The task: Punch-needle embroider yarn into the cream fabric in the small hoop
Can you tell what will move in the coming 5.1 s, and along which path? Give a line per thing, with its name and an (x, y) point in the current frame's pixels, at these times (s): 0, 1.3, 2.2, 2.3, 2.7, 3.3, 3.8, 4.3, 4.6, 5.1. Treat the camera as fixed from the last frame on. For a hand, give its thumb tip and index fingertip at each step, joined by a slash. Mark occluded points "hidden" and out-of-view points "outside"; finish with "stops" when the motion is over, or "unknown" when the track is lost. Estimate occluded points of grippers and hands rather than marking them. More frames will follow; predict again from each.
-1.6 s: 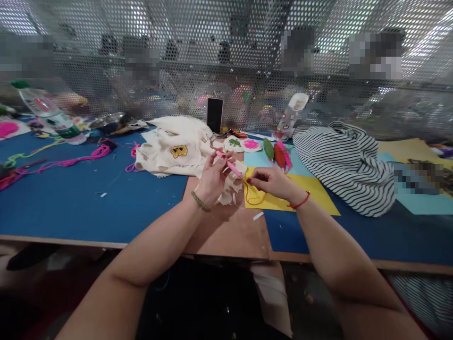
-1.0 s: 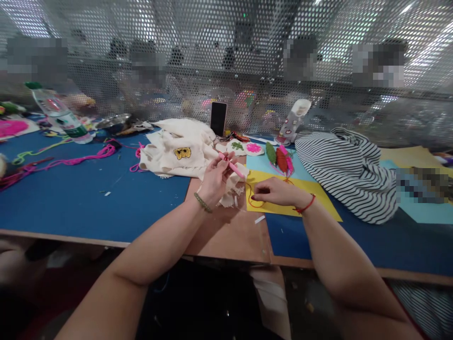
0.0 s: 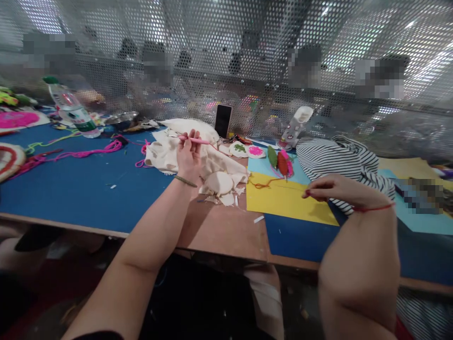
pink punch needle: (197, 141) (240, 177) (241, 180) (240, 181) (244, 187) (246, 191) (245, 196) (246, 196) hidden hidden
red-orange yarn strand: (265, 183) (263, 182) (255, 181) (254, 183) (266, 179) (271, 177) (263, 180) stops
thin wire threader: hidden hidden hidden hidden hidden (296, 167) (295, 191) (286, 185) (284, 180) (288, 190)
left hand: (189, 139)/(188, 134) (237, 159)/(242, 154) (243, 168)/(255, 163) (243, 168)/(255, 162) (252, 172)/(255, 176) (258, 175)/(259, 168) (262, 175)/(262, 179) (265, 175)/(261, 185) stops
right hand: (300, 192)/(303, 198) (291, 158)/(287, 160) (254, 176)/(246, 184) (252, 181)/(245, 186) (278, 161)/(276, 164) (303, 165)/(298, 171) (266, 171)/(265, 175) (263, 172)/(261, 176) (265, 170)/(263, 174) (261, 173)/(260, 179)

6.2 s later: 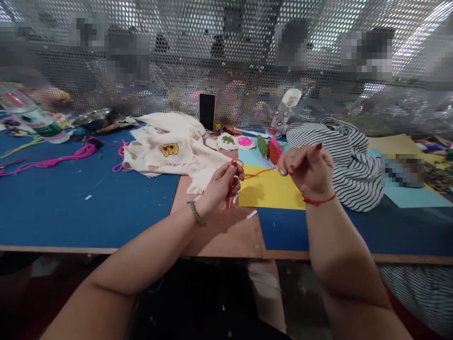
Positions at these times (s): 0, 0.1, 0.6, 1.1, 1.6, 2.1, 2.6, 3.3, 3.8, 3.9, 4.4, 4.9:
red-orange yarn strand: (256, 174) (255, 174) (254, 174) (248, 175) (252, 176) (251, 178) (249, 183) (253, 186) (249, 178) (251, 174) (248, 175) (248, 176)
thin wire threader: hidden hidden hidden hidden (301, 194) (304, 198) (300, 198) (301, 199) (321, 204) (337, 211) (335, 201) (321, 195)
left hand: (240, 162)/(239, 173) (236, 160)/(238, 170) (239, 162)/(240, 173) (243, 164)/(241, 174) (256, 175)/(254, 185) (253, 175)/(250, 172) (253, 171)/(246, 183) (254, 174)/(252, 187) (250, 171)/(247, 185) stops
right hand: (319, 143)/(296, 168) (320, 142)/(300, 170) (296, 152)/(289, 176) (273, 160)/(256, 172) (251, 167)/(252, 168) (250, 171)/(252, 174) (252, 170)/(255, 173) (249, 171)/(254, 174) (259, 161)/(254, 173) (277, 153)/(260, 166) (261, 174)/(258, 173) (261, 175)/(255, 174)

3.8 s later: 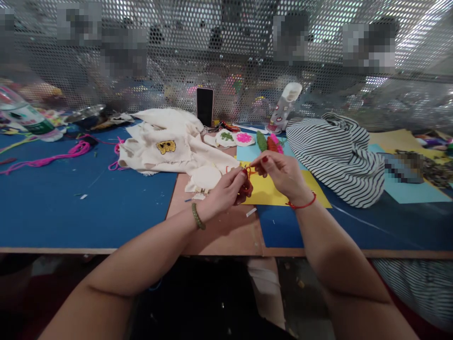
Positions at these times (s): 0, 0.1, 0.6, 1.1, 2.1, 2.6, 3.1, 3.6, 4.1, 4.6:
thin wire threader: (322, 202) (339, 209) (337, 199) (323, 192) (319, 192) (323, 190) (324, 191) (324, 192) (325, 193) (313, 194)
left hand: (250, 169)/(246, 183) (248, 168)/(245, 181) (249, 166)/(246, 179) (250, 168)/(248, 181) (251, 169)/(249, 183) (251, 169)/(253, 184) (251, 169)/(256, 182) (249, 167)/(254, 178) (250, 169)/(255, 180) (249, 170)/(250, 180)
right hand: (259, 158)/(254, 170) (277, 149)/(260, 163) (261, 172)/(257, 171) (261, 173)/(255, 172) (256, 173)/(253, 172) (257, 173)/(255, 169) (258, 169)/(258, 166) (259, 170)/(260, 168) (258, 172)/(256, 171) (258, 173)/(251, 173)

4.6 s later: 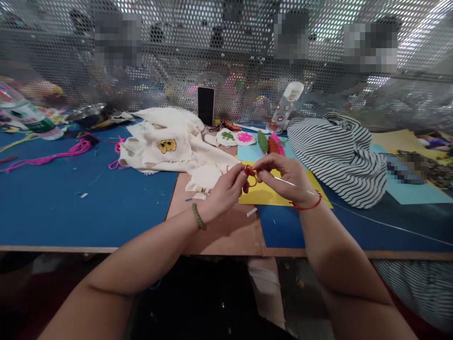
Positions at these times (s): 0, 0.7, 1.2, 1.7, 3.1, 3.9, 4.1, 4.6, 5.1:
thin wire threader: (315, 195) (310, 200) (313, 200) (313, 200) (316, 192) (315, 184) stops
left hand: (251, 170)/(251, 180) (249, 169)/(248, 181) (250, 171)/(250, 182) (250, 168)/(248, 179) (251, 169)/(251, 183) (249, 167)/(244, 172) stops
right hand: (259, 172)/(252, 172) (256, 173)/(247, 174) (255, 174)/(249, 174) (254, 175)/(248, 174) (256, 173)/(251, 169) (257, 171)/(255, 167) (255, 173)/(254, 168) (268, 168)/(269, 163) (259, 171)/(257, 166)

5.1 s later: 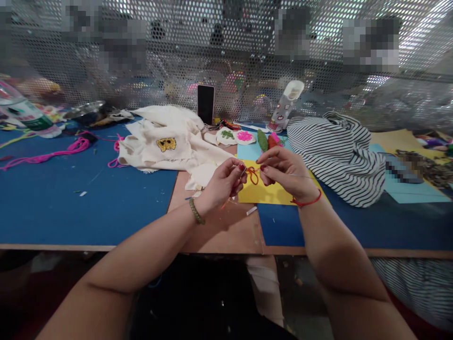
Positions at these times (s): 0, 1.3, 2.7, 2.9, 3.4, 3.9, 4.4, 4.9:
red-orange yarn strand: (253, 176) (255, 178) (250, 181) (250, 181) (249, 178) (250, 176) (250, 181) (251, 186)
thin wire threader: (313, 179) (310, 180) (309, 188) (309, 188) (314, 184) (311, 182) (298, 212) (289, 214)
left hand: (246, 164)/(242, 170) (251, 168)/(248, 170) (252, 168)/(247, 176) (248, 167)/(246, 176) (246, 164)/(244, 174) (245, 165)/(243, 174) (251, 170)/(248, 177) (257, 173)/(251, 180)
right hand: (259, 170)/(257, 165) (255, 170)/(254, 165) (254, 178)/(247, 171) (257, 178)/(247, 172) (261, 174)/(255, 170) (262, 160)/(259, 162) (251, 171)/(248, 175) (252, 175)/(248, 175)

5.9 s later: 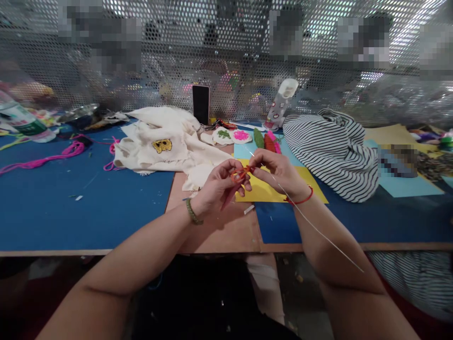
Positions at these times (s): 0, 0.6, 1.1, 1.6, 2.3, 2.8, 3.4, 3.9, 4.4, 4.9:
pink punch needle: (229, 194) (232, 189) (233, 191) (231, 187) (228, 185) (230, 186) (228, 183) (226, 181) (228, 186) (227, 187)
red-orange yarn strand: (243, 176) (242, 168) (244, 173) (252, 168) (252, 167) (252, 168) (239, 167) (238, 167) (240, 173) (244, 172)
thin wire threader: (300, 212) (297, 183) (301, 181) (304, 179) hidden hidden hidden hidden hidden hidden
left hand: (250, 177)/(242, 172) (242, 173)/(237, 161) (247, 174)/(241, 166) (241, 169)/(241, 160) (233, 166)/(233, 159) (236, 168)/(236, 161) (233, 164)/(234, 158) (231, 162)/(231, 150) (239, 166)/(235, 157) (237, 166)/(238, 160)
right hand: (247, 170)/(250, 172) (251, 165)/(252, 168) (246, 169)/(249, 173) (269, 142)/(264, 147) (293, 158)/(286, 152) (287, 159)/(281, 159) (239, 169)/(243, 170) (240, 163)/(238, 155) (246, 161)/(243, 161) (245, 164)/(246, 165)

